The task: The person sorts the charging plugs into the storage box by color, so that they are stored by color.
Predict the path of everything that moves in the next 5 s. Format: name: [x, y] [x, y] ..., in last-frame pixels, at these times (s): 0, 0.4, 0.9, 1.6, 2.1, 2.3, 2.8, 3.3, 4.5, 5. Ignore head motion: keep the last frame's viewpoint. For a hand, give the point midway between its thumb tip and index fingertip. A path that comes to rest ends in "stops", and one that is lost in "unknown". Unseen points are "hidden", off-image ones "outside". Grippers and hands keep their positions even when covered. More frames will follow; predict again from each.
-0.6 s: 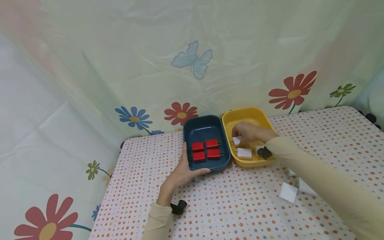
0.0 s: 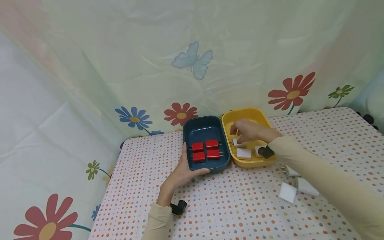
white charging plug: [287, 193] [287, 193] [287, 193] [286, 193] [280, 190] [280, 191] [265, 163] [252, 135] [256, 141] [257, 140]
right hand: [242, 140] [252, 149] [286, 187] [292, 199] [286, 196] [284, 197] [268, 170] [257, 139] [262, 141] [269, 140]

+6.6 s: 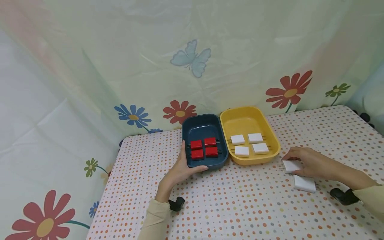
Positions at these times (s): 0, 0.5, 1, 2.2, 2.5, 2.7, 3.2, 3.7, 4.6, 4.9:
white charging plug: [293, 165] [301, 150] [258, 124] [233, 130] stops
white charging plug: [304, 183] [304, 183] [304, 183] [304, 183] [304, 183] [304, 183] [304, 183] [304, 183] [305, 173] [290, 138]
right hand: [294, 168] [303, 152] [263, 127] [240, 131] [240, 129] [242, 125] [277, 138] [306, 176] [308, 172] [294, 140]

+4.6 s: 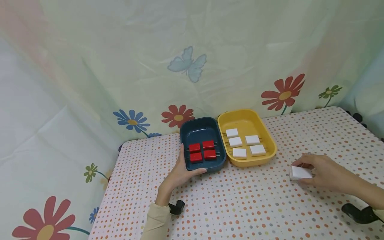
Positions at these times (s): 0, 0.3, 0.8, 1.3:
white charging plug: [301, 173] [285, 139] [249, 123] [247, 129]
right hand: [303, 173] [289, 141] [255, 125] [253, 130]

